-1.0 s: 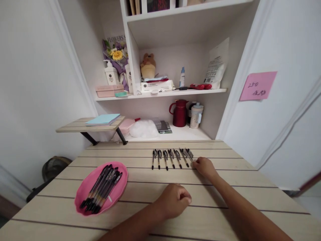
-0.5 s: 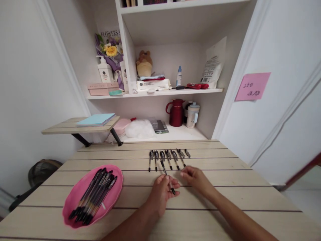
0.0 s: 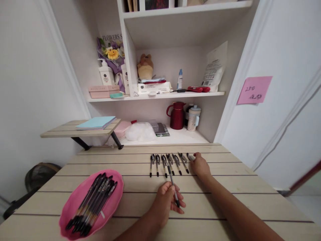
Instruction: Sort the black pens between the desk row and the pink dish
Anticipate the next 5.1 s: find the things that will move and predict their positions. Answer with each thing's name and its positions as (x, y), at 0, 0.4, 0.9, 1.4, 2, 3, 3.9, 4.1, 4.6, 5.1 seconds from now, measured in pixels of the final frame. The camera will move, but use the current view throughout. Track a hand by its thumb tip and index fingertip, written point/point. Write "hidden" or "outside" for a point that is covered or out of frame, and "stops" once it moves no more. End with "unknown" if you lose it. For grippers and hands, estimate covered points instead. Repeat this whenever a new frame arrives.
black gel pen: (174, 187) (180, 187) (183, 188) stops
left hand: (175, 186)/(178, 190) (181, 193)/(184, 195) (183, 196)/(187, 199) stops
right hand: (193, 162)/(194, 157) (193, 167)/(191, 166) (189, 170)/(187, 167) (189, 170)/(188, 164) (187, 172)/(186, 166) (189, 174)/(186, 172) (190, 174)/(187, 172) (190, 174)/(189, 174) (190, 175)/(188, 175) (189, 176)/(190, 176)

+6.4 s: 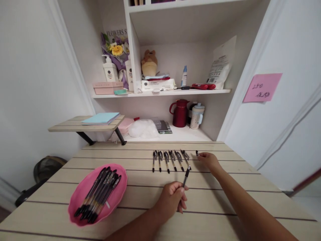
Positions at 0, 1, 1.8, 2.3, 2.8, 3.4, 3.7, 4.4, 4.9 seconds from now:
black gel pen: (184, 183) (187, 185) (185, 185) (170, 168) (102, 192) hidden hidden hidden hidden
black gel pen: (186, 159) (186, 159) (186, 159) (186, 159) (186, 159) (186, 159) (184, 159) (171, 179) (175, 180)
clear and black pen cap: (197, 154) (194, 168) (190, 172) (181, 164) (110, 180) hidden hidden hidden hidden
left hand: (185, 189)/(188, 191) (187, 192)/(191, 195) (186, 191)/(189, 193) (159, 179)/(160, 176) (95, 196)/(97, 195) (173, 202)/(174, 200) (182, 191)/(183, 190) (173, 178)/(176, 184) (176, 183)/(179, 187)
right hand: (196, 157)/(198, 159) (193, 171)/(191, 167) (189, 174)/(187, 173) (196, 170)/(194, 174) unknown

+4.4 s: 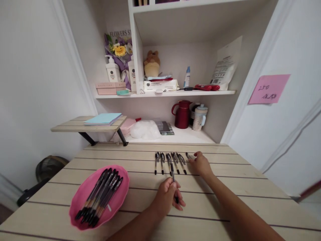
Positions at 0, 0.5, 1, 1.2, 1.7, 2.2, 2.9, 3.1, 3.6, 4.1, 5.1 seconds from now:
black gel pen: (174, 182) (178, 183) (185, 186) (185, 185) (184, 185) (181, 183) (182, 185) (182, 185) (182, 183) (183, 186) (179, 180)
left hand: (177, 182)/(179, 187) (180, 186)/(182, 191) (183, 193)/(188, 196) (183, 193)/(188, 195) (183, 192)/(188, 196) (181, 190)/(185, 194) (182, 191)/(185, 195) (182, 192)/(186, 195) (181, 191)/(185, 194) (183, 193)/(188, 196) (178, 186)/(182, 192)
right hand: (191, 159)/(194, 156) (196, 166)/(195, 165) (196, 165)/(195, 162) (193, 168)/(192, 165) (192, 170)/(192, 164) (194, 169)/(193, 164) (189, 172)/(186, 171) (190, 172)/(186, 172) (195, 167)/(187, 166) (191, 172)/(186, 170) (190, 158)/(192, 159)

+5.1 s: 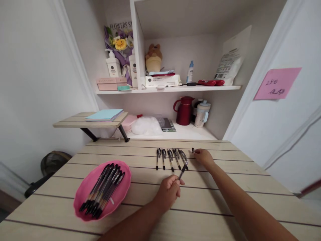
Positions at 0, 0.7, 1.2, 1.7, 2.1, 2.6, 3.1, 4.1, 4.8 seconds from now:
black gel pen: (181, 175) (184, 176) (182, 177) (181, 177) (181, 177) (180, 181) (165, 174) (101, 185) hidden
clear and black pen cap: (193, 151) (196, 160) (189, 166) (188, 166) (187, 166) (186, 174) (170, 169) (108, 173) hidden
left hand: (179, 181)/(183, 187) (181, 183)/(184, 187) (181, 183)/(184, 188) (180, 184)/(183, 188) (180, 184)/(183, 188) (182, 184)/(182, 190) (167, 177)/(170, 182) (101, 178)/(101, 181) (157, 175)/(158, 175)
right hand: (192, 154)/(194, 156) (194, 164)/(192, 159) (187, 170)/(187, 170) (185, 171)/(187, 172) (184, 171)/(187, 172) (183, 180)/(186, 180) (189, 191)/(187, 189) (187, 195)/(185, 192) (185, 166)/(186, 167)

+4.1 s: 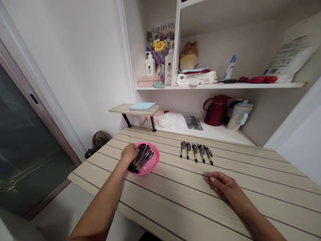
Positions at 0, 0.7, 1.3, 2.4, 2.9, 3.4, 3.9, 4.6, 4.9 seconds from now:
black gel pen: (208, 156) (207, 154) (187, 159) (196, 159) (202, 165) stops
left hand: (137, 151)/(137, 153) (183, 156)/(184, 156) (191, 153)/(192, 157) (200, 161)/(200, 167) (205, 167)/(205, 173) stops
right hand: (209, 179)/(208, 179) (210, 159)/(211, 161) (207, 163)/(207, 164) (222, 164)/(220, 164) (222, 153)/(220, 153) (217, 156)/(214, 156) (216, 158)/(214, 159) stops

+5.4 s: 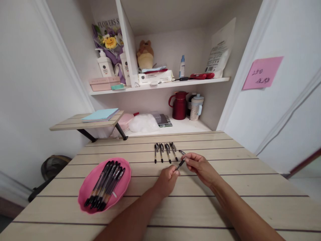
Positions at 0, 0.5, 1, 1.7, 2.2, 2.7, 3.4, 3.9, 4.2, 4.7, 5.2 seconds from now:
black gel pen: (178, 168) (177, 166) (176, 165) (176, 165) (176, 166) (176, 166) (120, 164) (109, 178) (108, 178) hidden hidden
black gel pen: (174, 152) (174, 152) (174, 152) (174, 152) (174, 152) (174, 152) (174, 152) (174, 152) (174, 152) (173, 151) (163, 164)
clear and black pen cap: (182, 152) (182, 152) (184, 150) (187, 149) (182, 157) (181, 158) (127, 155) (112, 168) (112, 168) hidden hidden
left hand: (179, 172)/(178, 179) (177, 171)/(178, 177) (175, 170)/(176, 174) (176, 170)/(176, 175) (176, 170)/(178, 175) (176, 171)/(179, 173) (120, 168)/(121, 171) (113, 185)/(111, 179) (117, 186)/(115, 185) (164, 167)/(163, 164) (165, 160)/(167, 165)
right hand: (185, 159)/(183, 158) (190, 149)/(188, 151) (185, 153)/(185, 154) (185, 151)/(184, 148) (179, 160)/(178, 158) (179, 160)/(177, 158) (184, 157)/(184, 161) (184, 158)/(184, 161) (181, 158)/(182, 162) (175, 157)/(176, 160) (176, 157)/(178, 158)

